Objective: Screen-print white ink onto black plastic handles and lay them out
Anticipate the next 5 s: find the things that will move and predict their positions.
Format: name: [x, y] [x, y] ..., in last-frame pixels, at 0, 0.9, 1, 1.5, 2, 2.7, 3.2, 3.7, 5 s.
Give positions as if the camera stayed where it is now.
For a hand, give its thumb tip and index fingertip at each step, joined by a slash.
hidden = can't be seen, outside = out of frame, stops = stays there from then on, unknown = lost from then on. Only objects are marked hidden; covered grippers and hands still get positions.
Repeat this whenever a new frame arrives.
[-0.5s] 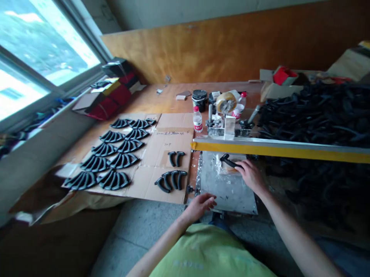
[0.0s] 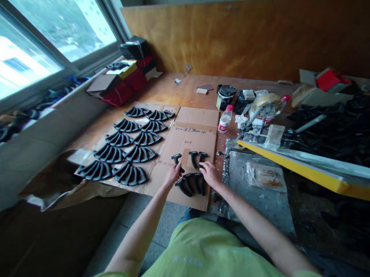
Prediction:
black plastic handle: [177, 161] [184, 158] [184, 158] [184, 158] [184, 158] [183, 153] [184, 136] [179, 107] [183, 112]
pair of black plastic handles: [198, 158] [198, 158] [198, 158] [198, 158] [198, 158] [194, 156] [193, 141] [186, 109] [190, 113]
pair of black plastic handles: [184, 185] [184, 185] [185, 184] [184, 180] [170, 161] [174, 151] [175, 135] [172, 107] [176, 112]
pair of black plastic handles: [198, 182] [198, 182] [200, 182] [199, 180] [199, 183] [198, 185] [198, 185] [198, 185] [194, 171]
left hand: [182, 163]/[184, 172] [185, 191]/[185, 188] [188, 192]/[186, 186] [190, 184]/[185, 183] [174, 164]/[170, 166] [185, 159]/[180, 153] [189, 145]/[186, 140] [186, 112]/[180, 110] [195, 176]/[192, 175]
right hand: [201, 169]/[198, 165] [203, 186]/[200, 182] [201, 189]/[198, 184] [200, 190]/[197, 185] [200, 186]/[196, 183] [196, 167]/[197, 163] [198, 166]/[199, 166] [201, 165]/[199, 165] [196, 180]/[196, 178]

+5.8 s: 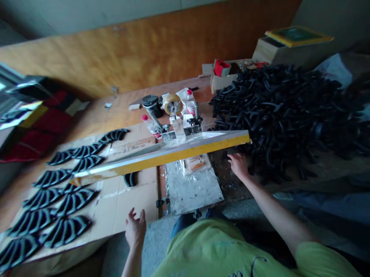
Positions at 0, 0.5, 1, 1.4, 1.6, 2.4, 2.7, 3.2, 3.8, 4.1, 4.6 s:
screen-printing frame with yellow edge: [176, 150] [176, 150] [176, 150] [175, 144] [185, 179] [187, 181] [189, 183] [192, 181] [192, 178] [191, 178] [186, 160]
small wooden squeegee: [179, 128] [179, 128] [179, 128] [179, 128] [179, 128] [186, 146] [191, 148] [189, 150] [181, 164] [180, 167] [175, 135]
black plastic handle: [230, 156] [185, 164] [191, 163] stops
left hand: [142, 208]/[134, 208] [147, 201]/[141, 196] [152, 189]/[151, 183] [115, 167]/[133, 161] [136, 184]/[151, 178] [165, 189]/[165, 182] [166, 189]/[165, 181] [165, 189]/[165, 182] [165, 189]/[166, 182] [163, 189]/[164, 182] [128, 167]/[143, 162]
right hand: [228, 160]/[225, 156] [191, 168]/[189, 164] [198, 179]/[192, 176] [214, 159]/[210, 156] [218, 144]/[214, 140] [187, 149]/[188, 146] [192, 150]/[193, 148] [192, 148]/[191, 146] [186, 165]/[184, 166] [184, 168]/[182, 167] [205, 138]/[205, 135]

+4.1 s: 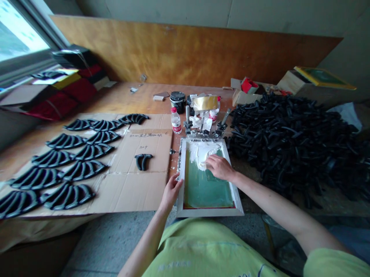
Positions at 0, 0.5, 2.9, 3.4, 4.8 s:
screen-printing frame with yellow edge: [208, 177] [221, 156] [214, 175] [206, 176] [224, 140]
small wooden squeegee: [207, 162] [209, 132] [209, 132] [206, 153] [209, 129]
left hand: [183, 179]/[181, 174] [172, 147]/[180, 147] [174, 164]/[183, 163] [184, 178]/[180, 171] [195, 168]/[199, 171]
right hand: [206, 165]/[204, 163] [231, 143]/[230, 140] unknown

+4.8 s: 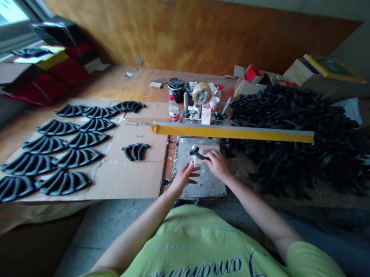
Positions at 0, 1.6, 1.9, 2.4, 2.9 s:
screen-printing frame with yellow edge: [223, 131] [212, 160] [204, 168] [204, 167] [208, 168]
small wooden squeegee: [206, 115] [206, 115] [207, 133] [201, 152] [205, 130]
black plastic handle: [199, 155] [121, 157] stops
left hand: [191, 159]/[195, 162] [168, 147]/[178, 148] [180, 166]/[177, 159] [179, 166]/[177, 161] [174, 159]/[177, 155]
right hand: [201, 163]/[201, 162] [231, 142]/[228, 137] [208, 137]/[207, 130] [205, 155]/[204, 156] [213, 127]/[212, 115]

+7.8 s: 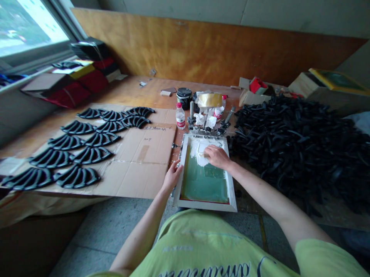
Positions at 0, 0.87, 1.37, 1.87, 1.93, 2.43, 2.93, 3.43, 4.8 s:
screen-printing frame with yellow edge: [206, 172] [224, 139] [221, 137] [221, 137] [221, 137] [221, 137] [217, 166] [207, 170] [223, 138]
small wooden squeegee: [206, 154] [216, 125] [216, 125] [216, 125] [216, 125] [216, 125] [216, 125] [207, 147] [213, 125]
black plastic handle: hidden [207, 159] [178, 165] [156, 169] stops
left hand: [183, 166]/[181, 161] [175, 132]/[182, 134] [174, 164]/[174, 170] [151, 170]/[145, 178] [150, 170]/[144, 176] [166, 137]/[167, 139] [178, 149]/[182, 152] [182, 168]/[180, 162] [194, 157]/[197, 160]
right hand: [207, 160]/[206, 161] [217, 158]/[216, 151] [229, 160]/[224, 159] [253, 158]/[253, 160] [254, 159]/[253, 160] [216, 160]/[211, 156] [231, 150]/[228, 145] [208, 150]/[207, 150] [208, 164]/[207, 162]

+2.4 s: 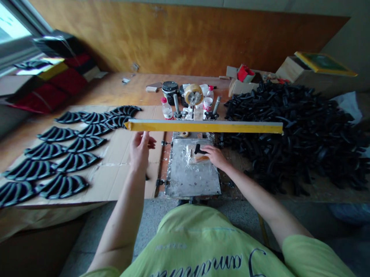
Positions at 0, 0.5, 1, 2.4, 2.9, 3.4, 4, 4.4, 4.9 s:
screen-printing frame with yellow edge: [202, 126] [199, 159] [196, 164] [201, 129] [201, 129] [201, 129] [196, 160] [194, 165] [194, 165]
small wooden squeegee: [198, 114] [198, 114] [194, 140] [199, 117] [199, 117] [199, 117] [199, 117] [196, 135] [193, 149]
black plastic handle: [201, 151] hidden hidden [196, 150] [167, 161] [131, 175] stops
left hand: [148, 134]/[151, 137] [161, 146]/[168, 149] [172, 164]/[170, 159] [181, 153]/[185, 155] unknown
right hand: [207, 153]/[201, 150] [220, 141]/[217, 136] [198, 144]/[197, 144] [198, 158]/[198, 155] [242, 142]/[242, 140] [207, 147]/[211, 151] [222, 141]/[219, 135] [197, 137]/[196, 135] [196, 154]/[196, 155]

